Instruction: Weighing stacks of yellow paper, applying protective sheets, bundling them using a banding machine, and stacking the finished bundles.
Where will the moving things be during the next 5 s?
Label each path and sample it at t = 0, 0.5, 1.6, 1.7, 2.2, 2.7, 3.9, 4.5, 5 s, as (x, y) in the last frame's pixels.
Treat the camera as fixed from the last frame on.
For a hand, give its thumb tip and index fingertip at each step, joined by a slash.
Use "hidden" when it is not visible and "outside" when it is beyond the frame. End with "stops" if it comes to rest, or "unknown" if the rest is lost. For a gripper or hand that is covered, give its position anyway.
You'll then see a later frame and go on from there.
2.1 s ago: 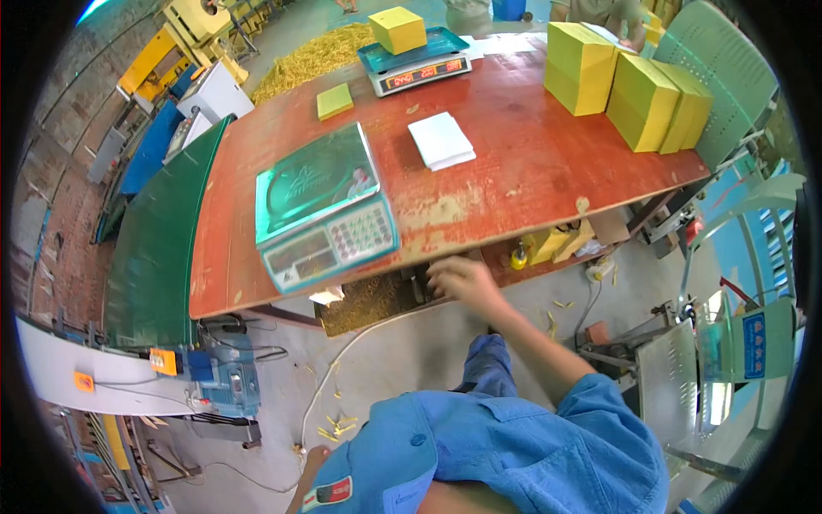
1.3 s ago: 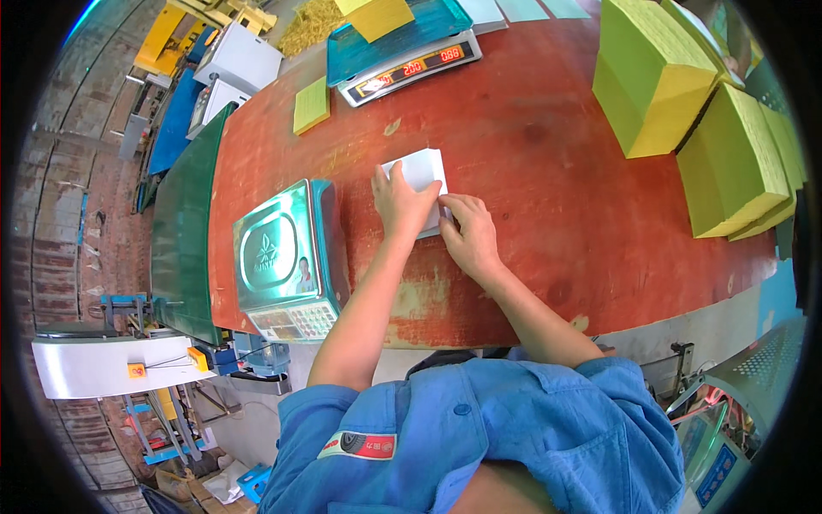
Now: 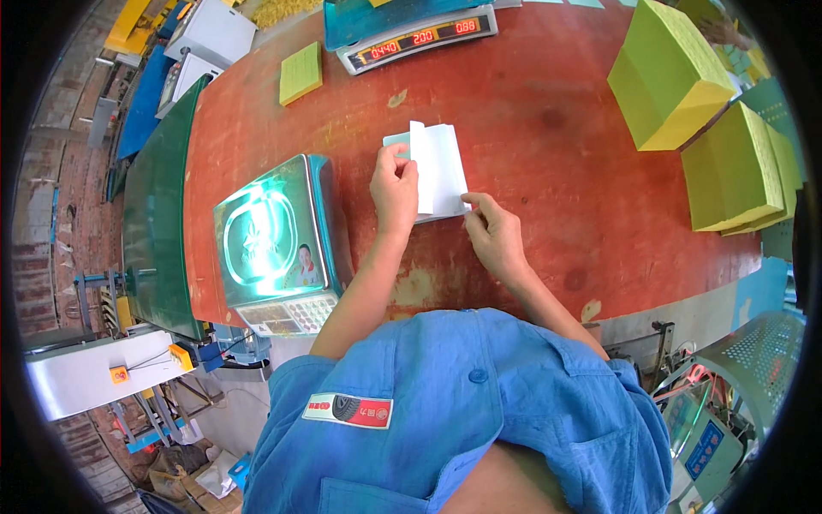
tall yellow paper stack: (668, 77) (668, 77) (668, 77) (668, 77) (668, 77) (668, 77) (668, 77) (658, 83) (664, 195)
white protective sheet: hidden hidden (408, 174) (410, 166) (415, 201) (654, 95) (660, 32) (658, 39) (673, 158)
white and pale blue protective sheet: (437, 170) (436, 171) (429, 161) (434, 164) (500, 185) (617, 226) (604, 238) (631, 156) (625, 269)
left hand: (411, 162)/(408, 153) (405, 161)/(415, 155) (410, 159)/(413, 165) (406, 160)/(413, 162) (403, 209)/(407, 194) (617, 82)/(617, 65) (638, 16)/(631, 22) (668, 20)/outside (690, 134)/(691, 101)
right hand: (472, 215)/(468, 200) (468, 233)/(465, 205) (430, 188)/(421, 186) (441, 172)/(436, 174) (531, 208)/(536, 217) (638, 239)/(640, 241) (627, 243)/(626, 236) (654, 157)/(651, 152) (652, 264)/(648, 252)

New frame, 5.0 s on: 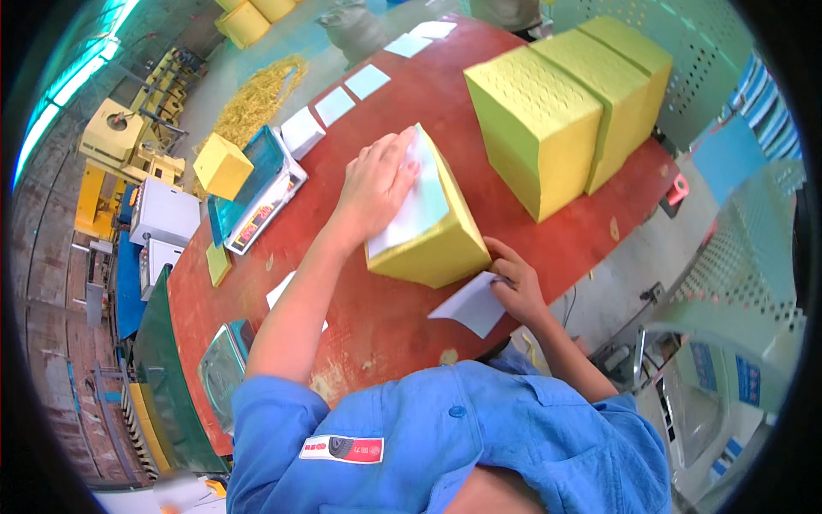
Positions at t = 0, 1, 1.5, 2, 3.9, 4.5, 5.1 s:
tall yellow paper stack: (437, 231) (399, 350) (408, 341) (403, 344) (640, 478) (649, 479) (677, 452)
white and pale blue protective sheet: (470, 305) (510, 345) (493, 312) (469, 300) hidden hidden hidden
left hand: (412, 166)/(408, 132) (332, 343)/(330, 308) (317, 363)/(328, 336) (323, 355)/(347, 342) (634, 453)/(634, 446) (648, 455)/(647, 446) (685, 433)/(683, 415)
right hand: (499, 283)/(488, 276) (512, 338)/(487, 319) (498, 309)/(492, 285) (480, 315)/(466, 301) (656, 495)/(659, 481) (665, 495)/(667, 478) (683, 475)/(681, 462)

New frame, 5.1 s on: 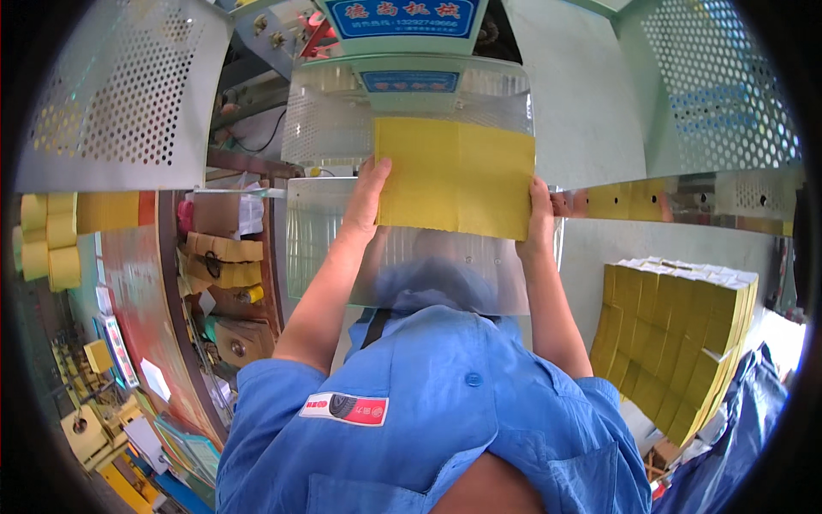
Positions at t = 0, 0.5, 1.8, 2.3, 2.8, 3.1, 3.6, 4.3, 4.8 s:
tall yellow paper stack: (455, 177) (453, 178) (454, 169) (414, 241) (424, 238) (429, 233) (430, 237) (438, 239) (415, 219)
left hand: (386, 161)/(396, 149) (384, 172)/(396, 158) (397, 167)/(410, 155) (345, 245)/(358, 238) (357, 238)/(371, 236) (371, 239)/(375, 228) (355, 231)/(362, 231) (360, 218)/(380, 216) (366, 225)/(385, 223)
right hand: (535, 181)/(520, 172) (537, 178)/(517, 160) (530, 180)/(520, 165) (497, 242)/(488, 230) (504, 245)/(501, 238) (503, 240)/(496, 231) (501, 235)/(505, 209) (522, 233)/(507, 222) (498, 247)/(485, 246)

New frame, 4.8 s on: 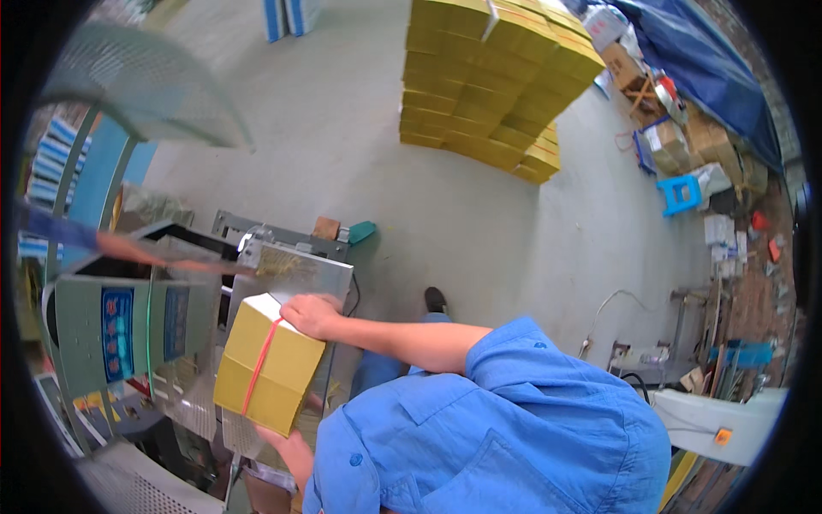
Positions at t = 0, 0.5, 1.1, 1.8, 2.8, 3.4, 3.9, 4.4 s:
tall yellow paper stack: (270, 365) (449, 265) (585, 181) (554, 140) (545, 149) (545, 149) hidden hidden
white and pale blue protective sheet: (267, 307) (504, 225) hidden hidden hidden hidden hidden hidden
left hand: (256, 411)/(263, 393) (434, 275)/(427, 262) (592, 157)/(577, 153) (557, 118)/(545, 121) (559, 139)/(548, 126) (556, 241)/(546, 252) (604, 319)/(602, 316) (571, 439)/(564, 435)
right hand: (284, 310)/(290, 317) (510, 232)/(494, 232) (617, 187)/(608, 182) (581, 137)/(573, 137) (567, 146)/(563, 152) (569, 160)/(562, 169) (569, 242)/(563, 246) (546, 375)/(543, 375)

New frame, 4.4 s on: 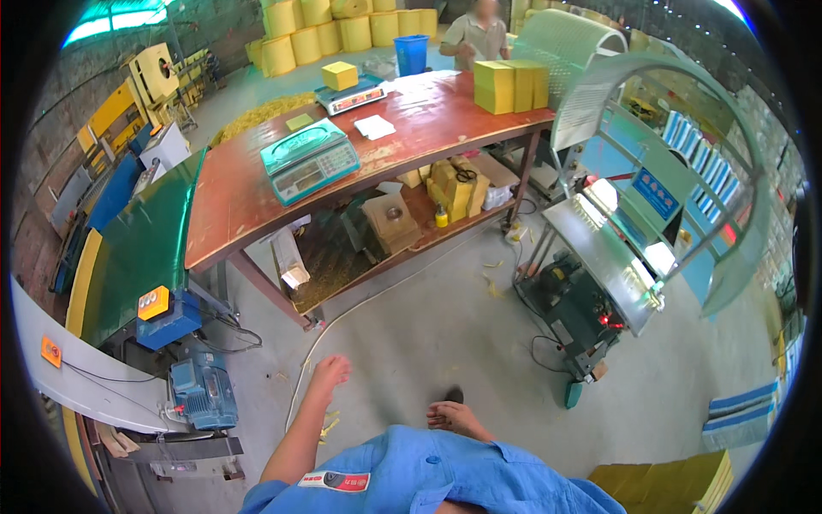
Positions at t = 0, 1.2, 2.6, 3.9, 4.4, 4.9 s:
white protective sheet: hidden hidden hidden hidden (372, 138) (387, 114)
white and pale blue protective sheet: (374, 126) (374, 126) (378, 125) (377, 127) (377, 124) (408, 121)
left hand: (343, 359)/(347, 361) (384, 137)/(381, 133) (378, 126)/(379, 131) (377, 124)/(375, 128) (373, 132)/(375, 134) (386, 117)/(378, 105)
right hand: (440, 406)/(432, 407) (420, 156)/(412, 159) (390, 129)/(382, 127) (387, 131)/(379, 129) (381, 122)/(381, 123) (420, 120)/(426, 124)

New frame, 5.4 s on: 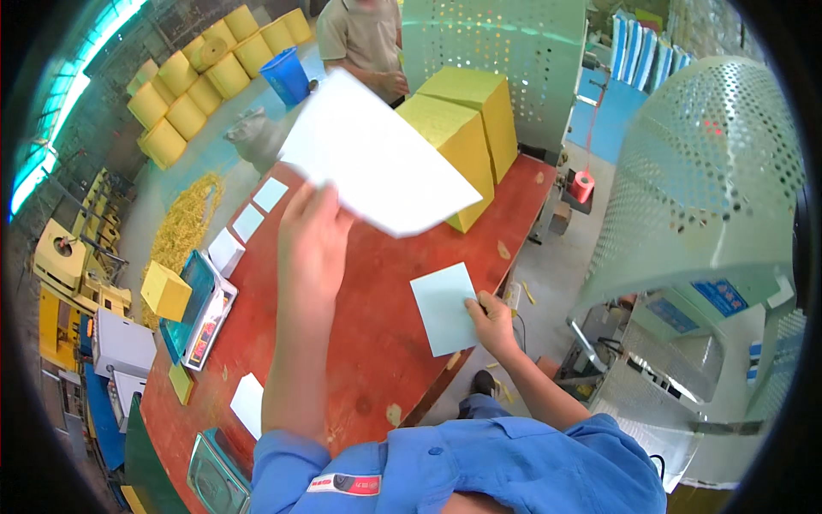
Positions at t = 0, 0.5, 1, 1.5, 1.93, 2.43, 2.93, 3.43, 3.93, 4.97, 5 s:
tall yellow paper stack: (456, 152) (456, 152) (456, 152) (456, 152) (435, 166) (407, 373) (442, 431) (647, 451) (641, 442) (657, 446) (657, 446)
white protective sheet: (375, 157) (407, 121) (411, 127) (407, 127) (425, 141) (383, 383) (336, 435) (605, 436) (586, 438) hidden hidden
white and pale blue protective sheet: (447, 308) (440, 308) (440, 311) (474, 269) (452, 216) (464, 371) (515, 431) (666, 467) (663, 445) (683, 441) (683, 441)
left hand: (327, 187)/(332, 184) (386, 125)/(381, 131) (391, 132)/(385, 138) (363, 112)/(351, 122) (422, 122)/(414, 115) (391, 358)/(391, 304) (389, 395)/(387, 344) (627, 416)/(633, 403) (613, 407)/(614, 400) (627, 416)/(624, 411) (627, 416)/(624, 411)
right hand: (463, 305)/(475, 315) (460, 298)/(473, 307) (459, 301)/(473, 307) (491, 263)/(483, 252) (482, 218)/(475, 206) (469, 378)/(455, 374) (528, 433)/(520, 418) (670, 469)/(667, 456) (664, 453)/(661, 440) (682, 452)/(673, 443) (682, 452)/(674, 442)

